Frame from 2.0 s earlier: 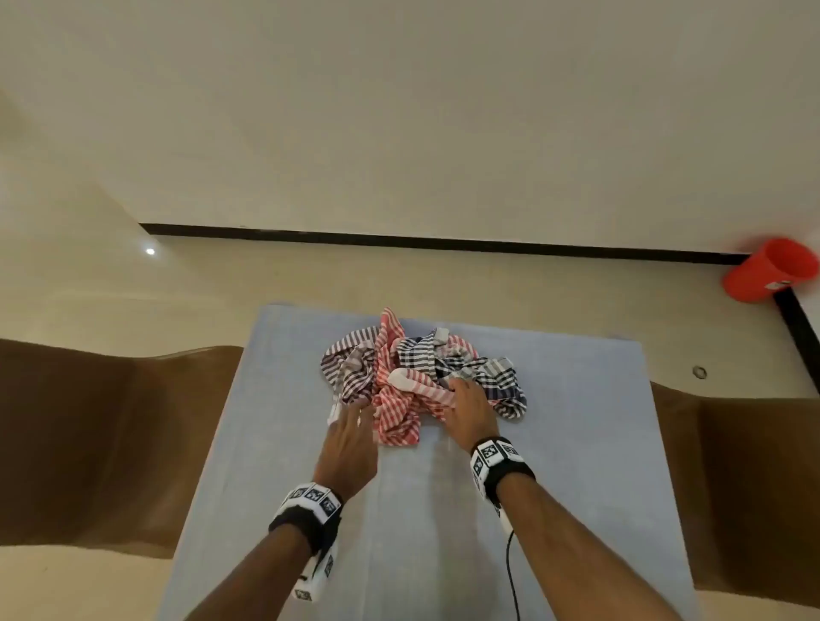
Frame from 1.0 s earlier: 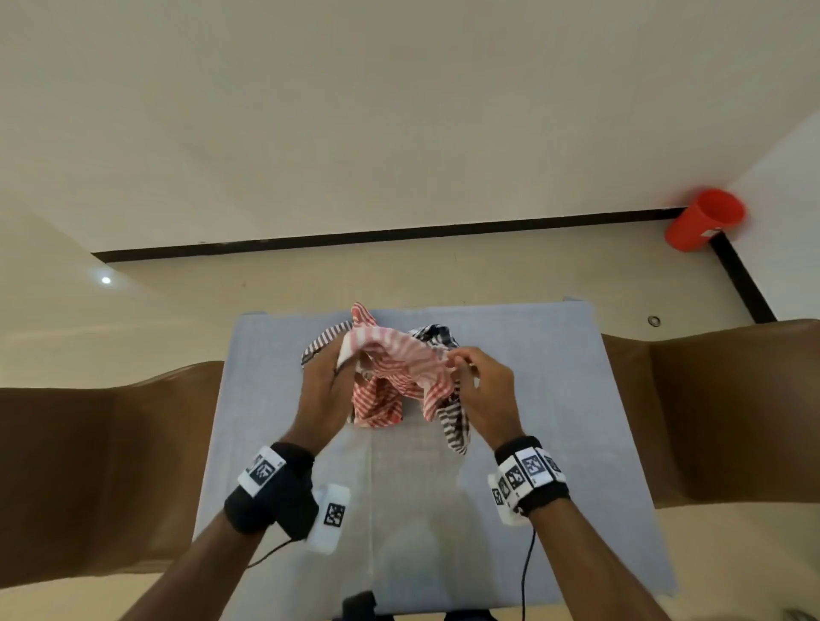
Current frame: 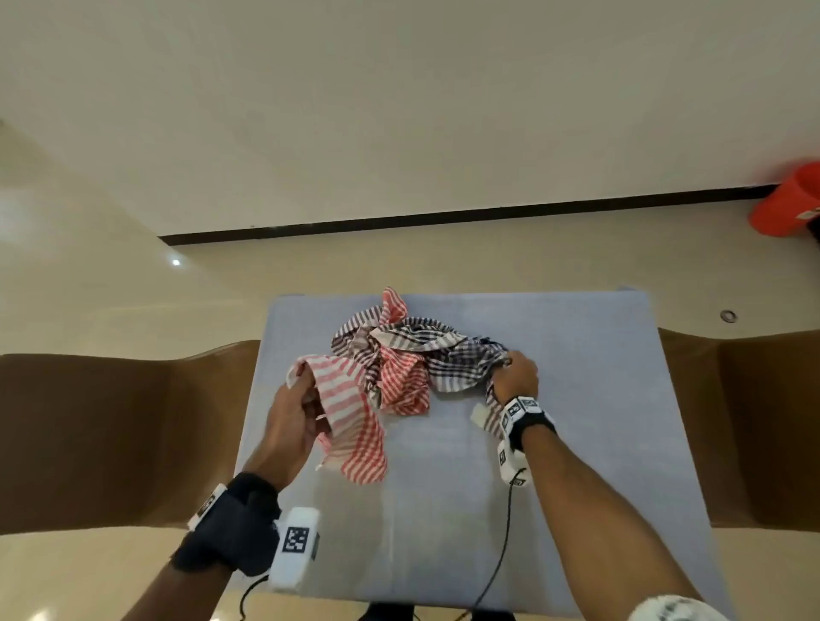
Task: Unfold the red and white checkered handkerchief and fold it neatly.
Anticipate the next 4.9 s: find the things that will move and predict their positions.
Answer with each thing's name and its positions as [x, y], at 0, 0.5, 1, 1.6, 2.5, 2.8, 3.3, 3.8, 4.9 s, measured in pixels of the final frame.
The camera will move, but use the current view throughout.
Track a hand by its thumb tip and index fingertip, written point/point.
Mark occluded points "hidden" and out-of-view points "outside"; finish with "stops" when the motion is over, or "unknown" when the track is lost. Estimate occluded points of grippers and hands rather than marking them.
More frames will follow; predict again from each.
red and white checkered handkerchief: [347, 416] [412, 416] [434, 462] [477, 563] [402, 492] [467, 422] [476, 398] [477, 452] [486, 511]
blue and white checkered handkerchief: [455, 356] [511, 338] stops
left hand: [306, 363]/[336, 362] [381, 364]/[401, 330] [447, 416]/[447, 389] [457, 509]/[465, 464] [260, 441]/[262, 459] [346, 325]/[357, 328] [342, 463]/[350, 455] [378, 547]/[388, 537] [416, 562]/[419, 539]
right hand: [501, 362]/[503, 364] [492, 364]/[496, 348] [452, 433]/[464, 382] [475, 459]/[476, 467] [611, 522]/[598, 537] [609, 351]/[610, 359] [602, 468]/[592, 443] [585, 554]/[572, 543] [558, 585]/[551, 561]

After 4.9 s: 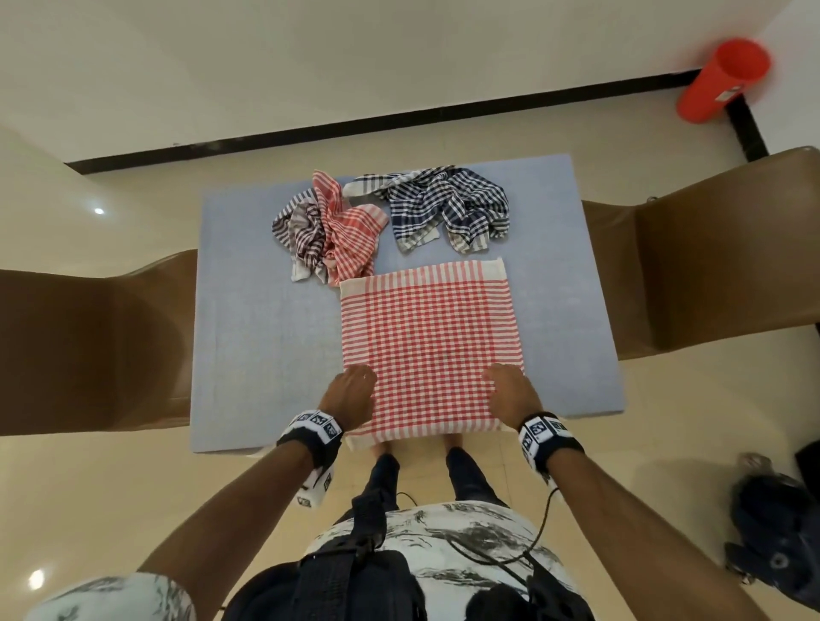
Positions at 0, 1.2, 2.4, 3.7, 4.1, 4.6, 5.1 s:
red and white checkered handkerchief: [429, 350] [432, 353] [428, 313] [423, 302] [437, 346] [429, 356] [414, 341]
left hand: [371, 396]/[373, 381] [353, 419]/[348, 434] [342, 290]/[345, 297] [326, 306]/[321, 306] [334, 318]/[332, 323] [340, 328]/[334, 326] [359, 322]/[336, 296]
right hand: [490, 395]/[485, 380] [530, 407]/[530, 403] [508, 272]/[511, 274] [525, 279]/[527, 274] [545, 304]/[544, 299] [504, 311]/[507, 308] [470, 309]/[484, 285]

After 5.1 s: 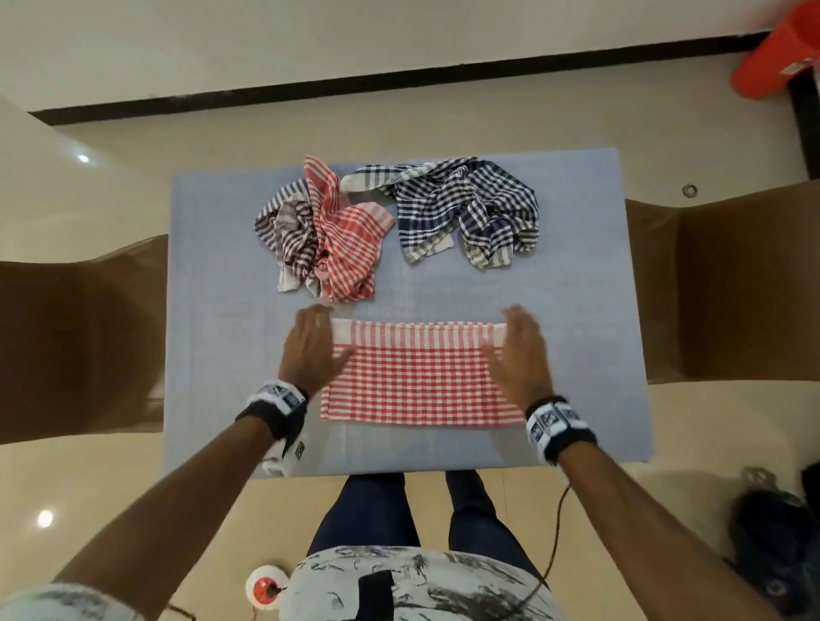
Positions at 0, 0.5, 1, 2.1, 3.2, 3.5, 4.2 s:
red and white checkered handkerchief: [419, 374] [425, 374] [427, 372] [424, 371] [393, 367] [383, 373] [373, 376]
left hand: [355, 349]/[330, 315] [396, 406]/[386, 363] [422, 386]/[408, 345] [341, 415]/[322, 379] [418, 368]/[414, 393] [386, 387]/[388, 382] [338, 426]/[332, 433]
right hand: [487, 343]/[505, 313] [449, 409]/[460, 368] [423, 371]/[442, 327] [509, 417]/[536, 378] [413, 403]/[405, 387] [423, 352]/[418, 326] [344, 340]/[345, 333]

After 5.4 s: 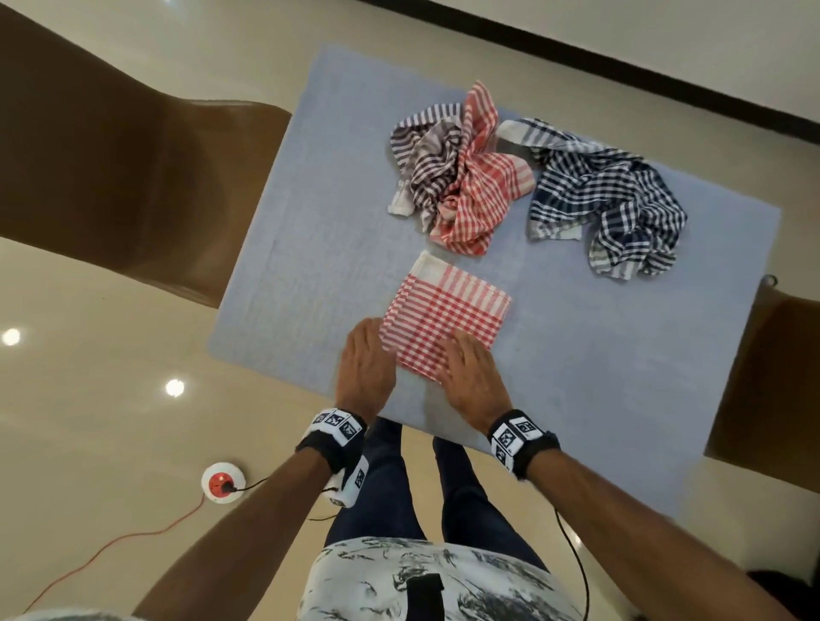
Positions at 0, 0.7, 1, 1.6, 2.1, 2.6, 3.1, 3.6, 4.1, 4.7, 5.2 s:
red and white checkered handkerchief: [442, 316] [445, 324] [445, 327] [444, 329] [447, 327] [447, 327] [447, 330] [447, 328] [470, 334] [477, 352] [475, 348]
left hand: [390, 347]/[394, 333] [389, 347]/[381, 348] [388, 353]/[378, 356] [388, 360]/[379, 363] [422, 377]/[411, 332] [422, 376]/[413, 333] [422, 378]/[414, 334] [435, 395]/[439, 360] [430, 379]/[442, 368] [433, 365]/[426, 367] [439, 331]/[433, 332]
right hand: [439, 369]/[447, 344] [466, 400]/[468, 397] [467, 400]/[468, 397] [467, 403]/[469, 395] [418, 397]/[434, 351] [413, 345]/[429, 297] [489, 309]/[518, 278] [464, 380]/[479, 397] [522, 383]/[517, 376] [524, 385]/[525, 374] [527, 340]/[522, 344]

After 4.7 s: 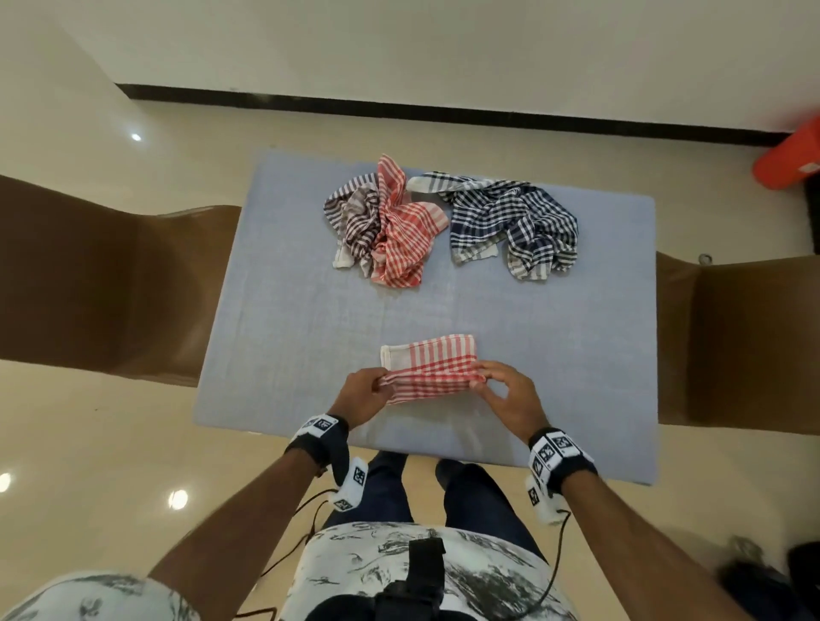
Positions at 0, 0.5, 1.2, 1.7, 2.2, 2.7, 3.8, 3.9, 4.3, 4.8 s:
left hand: [394, 387]/[389, 391] [395, 357]/[391, 360] [389, 346]/[379, 347] [417, 369]/[409, 343] [420, 385]/[406, 347] [410, 360]/[410, 343] [406, 335]/[408, 355] [411, 348]/[407, 352] [402, 348]/[398, 336] [409, 380]/[415, 359]
right hand: [471, 384]/[472, 376] [473, 348]/[471, 353] [463, 331]/[471, 338] [421, 365]/[432, 342] [459, 377]/[490, 344] [451, 360]/[467, 353] [400, 378]/[417, 348] [398, 381]/[411, 353] [411, 398]/[409, 362] [425, 362]/[414, 366]

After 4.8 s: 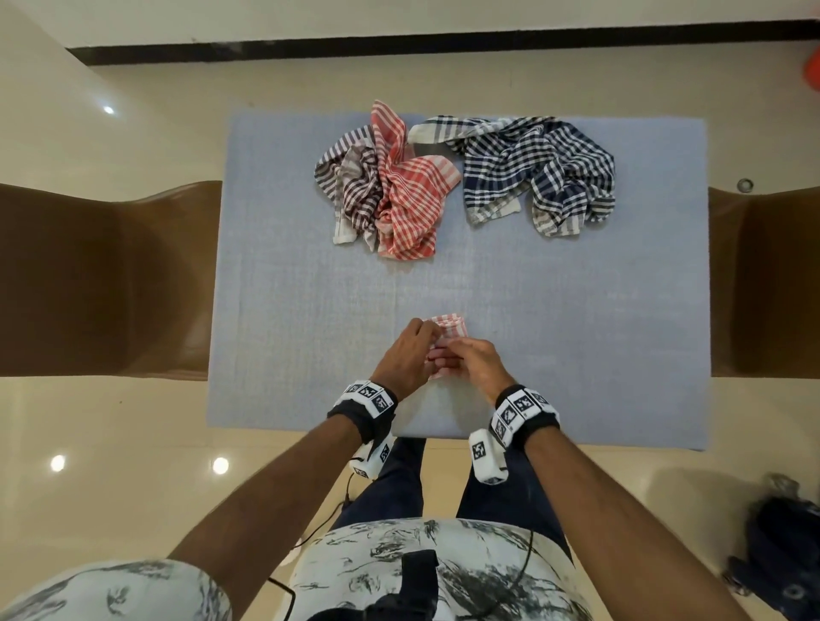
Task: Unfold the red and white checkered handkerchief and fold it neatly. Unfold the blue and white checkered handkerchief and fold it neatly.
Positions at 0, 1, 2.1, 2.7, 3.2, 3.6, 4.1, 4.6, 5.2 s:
red and white checkered handkerchief: [445, 342] [448, 344] [680, 192] [667, 175] [667, 175] [667, 175] [667, 175] [667, 175] hidden
blue and white checkered handkerchief: [534, 170] [534, 170] [534, 170] [534, 170] [537, 169] [547, 160] [597, 212] [653, 224] [626, 276]
left hand: [432, 363]/[437, 340] [442, 370]/[430, 328] [576, 228]/[588, 189] [550, 241]/[570, 195] [526, 237]/[534, 220] [517, 244]/[516, 230] [679, 143]/[710, 91] [575, 93]/[625, 33] [310, 269]/[350, 264]
right hand: [449, 343]/[436, 347] [453, 351]/[471, 321] [688, 205]/[686, 202] unknown

